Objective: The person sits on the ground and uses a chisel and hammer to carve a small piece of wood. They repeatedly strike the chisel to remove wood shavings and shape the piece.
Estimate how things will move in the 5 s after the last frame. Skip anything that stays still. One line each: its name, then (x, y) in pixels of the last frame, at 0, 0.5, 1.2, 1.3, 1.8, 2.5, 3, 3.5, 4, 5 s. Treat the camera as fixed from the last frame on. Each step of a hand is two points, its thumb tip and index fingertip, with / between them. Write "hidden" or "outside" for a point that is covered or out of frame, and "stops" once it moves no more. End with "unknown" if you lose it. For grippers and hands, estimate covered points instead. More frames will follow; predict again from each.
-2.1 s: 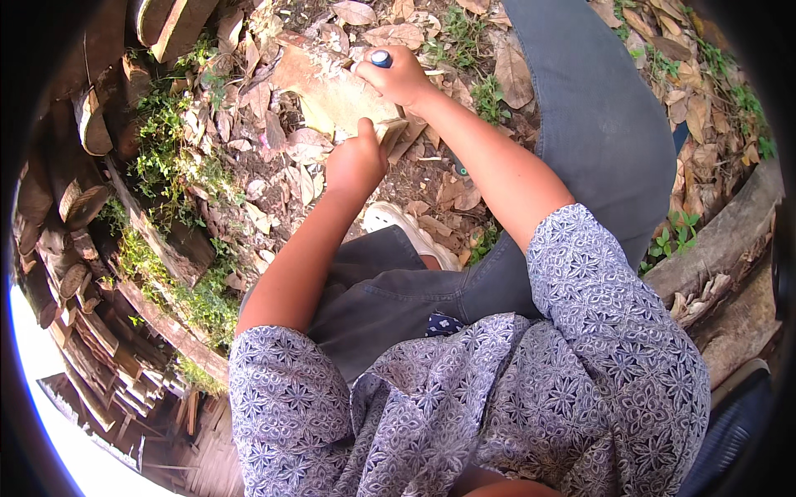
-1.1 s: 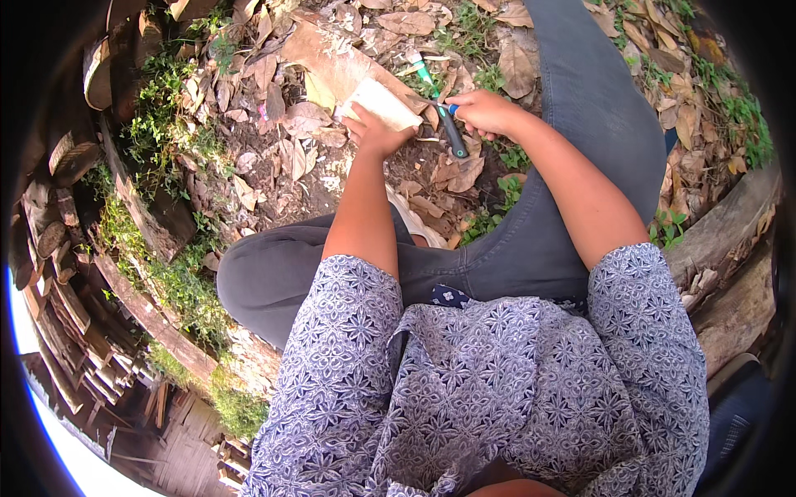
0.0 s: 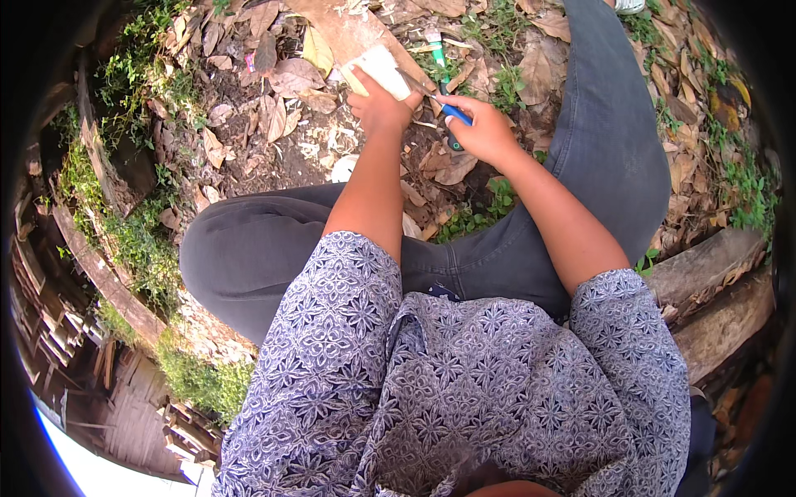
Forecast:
blue-handled chisel: (435, 101) (409, 62) (432, 97) (431, 97) (430, 88) (424, 93) stops
right hand: (450, 120)/(439, 99) (419, 79)/(413, 65) (442, 112)/(436, 96) (438, 113)/(432, 96) (438, 103)/(432, 85) (432, 110)/(425, 92) (424, 99)/(419, 83) (438, 104)/(428, 87) (440, 103)/(428, 84) (435, 111)/(422, 87)

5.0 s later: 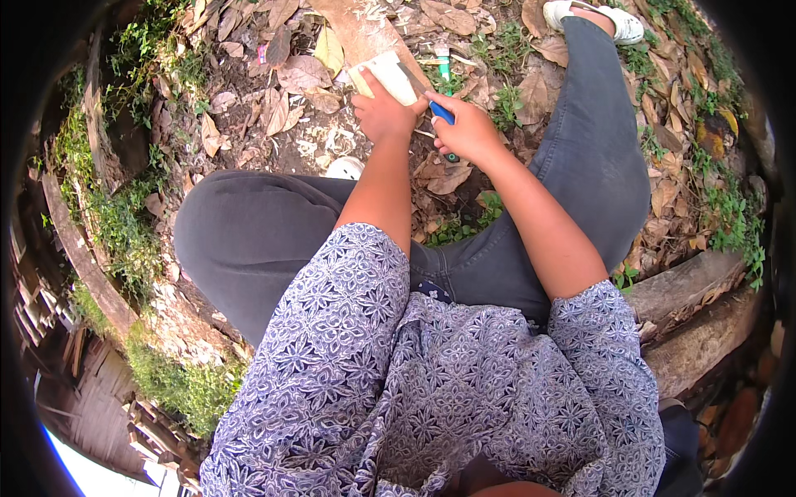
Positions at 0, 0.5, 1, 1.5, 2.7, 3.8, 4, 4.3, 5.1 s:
blue-handled chisel: (427, 99) (426, 94) (417, 74) (422, 91) (424, 84) (434, 88) (434, 88) (429, 85) (426, 91)
right hand: (438, 119)/(427, 95) (436, 110)/(427, 92) (423, 89)/(418, 74) (430, 101)/(422, 86) (426, 90)/(419, 76) (436, 88)/(428, 75) (436, 85)/(428, 72) (431, 86)/(423, 71) (435, 102)/(422, 85)

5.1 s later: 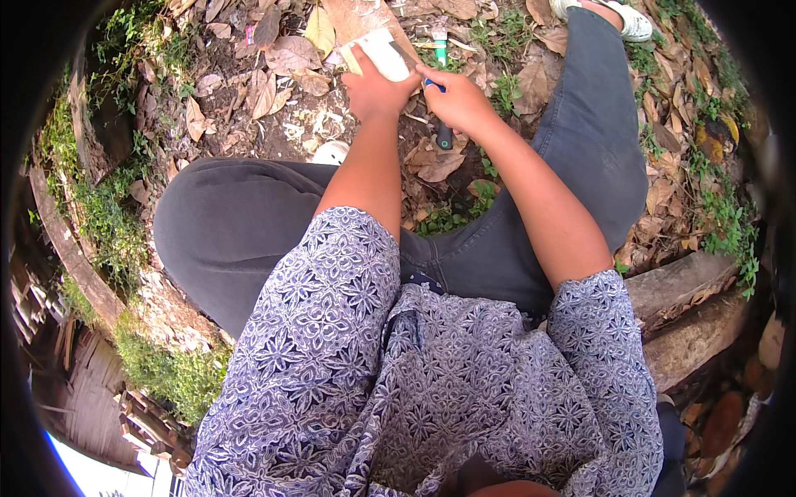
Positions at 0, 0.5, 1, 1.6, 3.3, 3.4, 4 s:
blue-handled chisel: (422, 77) (414, 73) (414, 51) (413, 67) (433, 76) (433, 77) (429, 71)
left hand: (419, 77)/(351, 50) (416, 75)/(353, 48) (422, 79)/(354, 50) (421, 74)/(356, 46) (400, 77)/(363, 42) (401, 77)/(363, 42) (404, 83)/(357, 51)
right hand: (431, 88)/(418, 70) (419, 81)/(410, 63) (419, 61)/(411, 45) (421, 79)/(410, 63) (443, 95)/(428, 65) (442, 95)/(428, 65) (432, 82)/(424, 60)

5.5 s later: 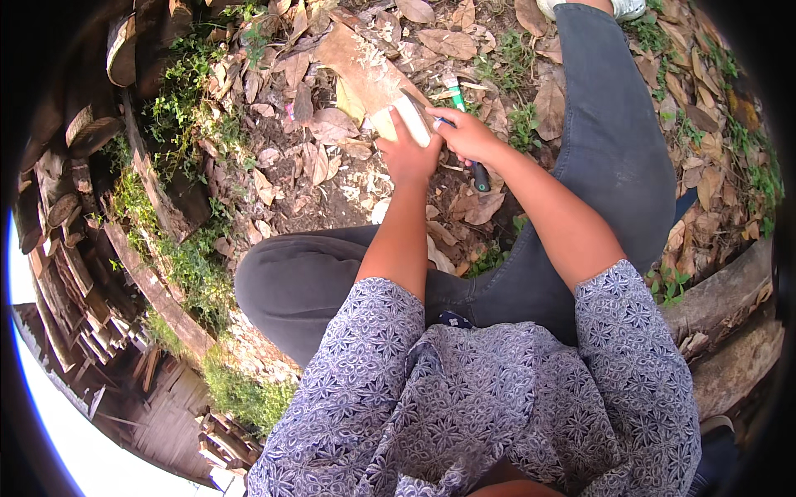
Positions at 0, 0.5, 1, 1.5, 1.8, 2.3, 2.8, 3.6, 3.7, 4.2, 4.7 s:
blue-handled chisel: (434, 118) (446, 134) (437, 121) (439, 132) (439, 130) (439, 130) (440, 127) (439, 124) (440, 124) (429, 110) (433, 122)
right hand: (438, 127)/(431, 114) (451, 140)/(440, 125) (443, 130)/(432, 117) (443, 138)/(432, 120) (442, 137)/(432, 122) (447, 141)/(433, 124) (446, 138)/(434, 122) (446, 136)/(436, 116) (446, 133)/(436, 114) (433, 121)/(427, 102) (435, 128)/(427, 111)

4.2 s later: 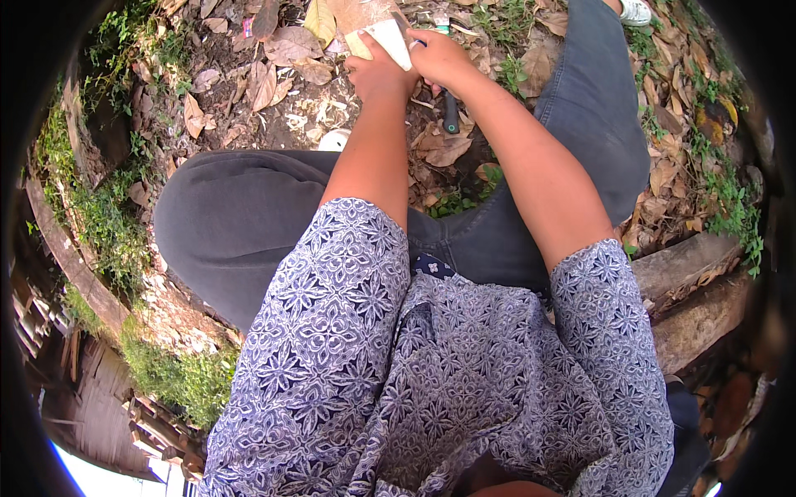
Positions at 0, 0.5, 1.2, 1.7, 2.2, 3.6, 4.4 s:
small pale wooden block: (379, 42) (378, 44) (383, 37) (381, 43) (385, 41) hidden outside
blue-handled chisel: (414, 41) (420, 51) (414, 42) (419, 33) (418, 38) (513, 78) (542, 15)
right hand: (418, 51)/(412, 34) (423, 55)/(414, 40) (415, 58)/(409, 43) (422, 46)/(414, 30) (427, 51)/(415, 34) (518, 50)/(517, 34) (504, 11)/(504, 2)

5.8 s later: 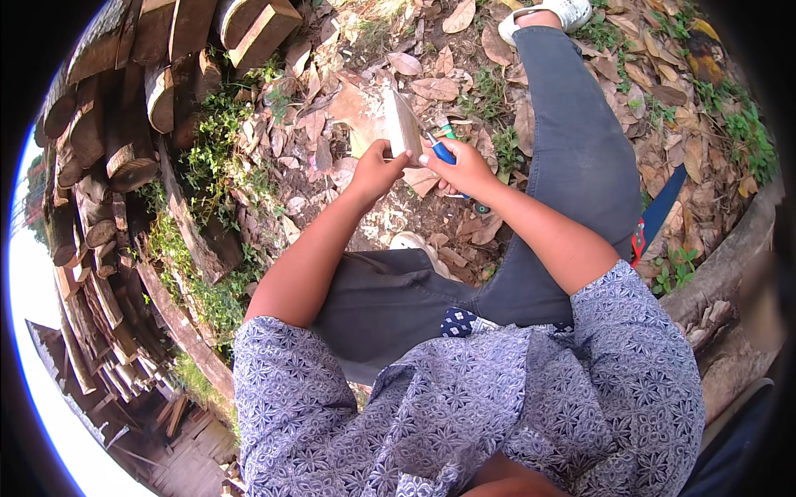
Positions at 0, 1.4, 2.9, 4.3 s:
small pale wooden block: (402, 127) (401, 184) (382, 179) (397, 124)
blue-handled chisel: (434, 143) (452, 143) (457, 129) (422, 155)
left hand: (410, 150)/(403, 152) (406, 199)/(400, 168) (396, 159)/(377, 172) (420, 134)/(400, 124)
right hand: (421, 157)/(424, 151) (452, 153)/(451, 135) (452, 132)/(461, 123) (437, 168)/(424, 146)

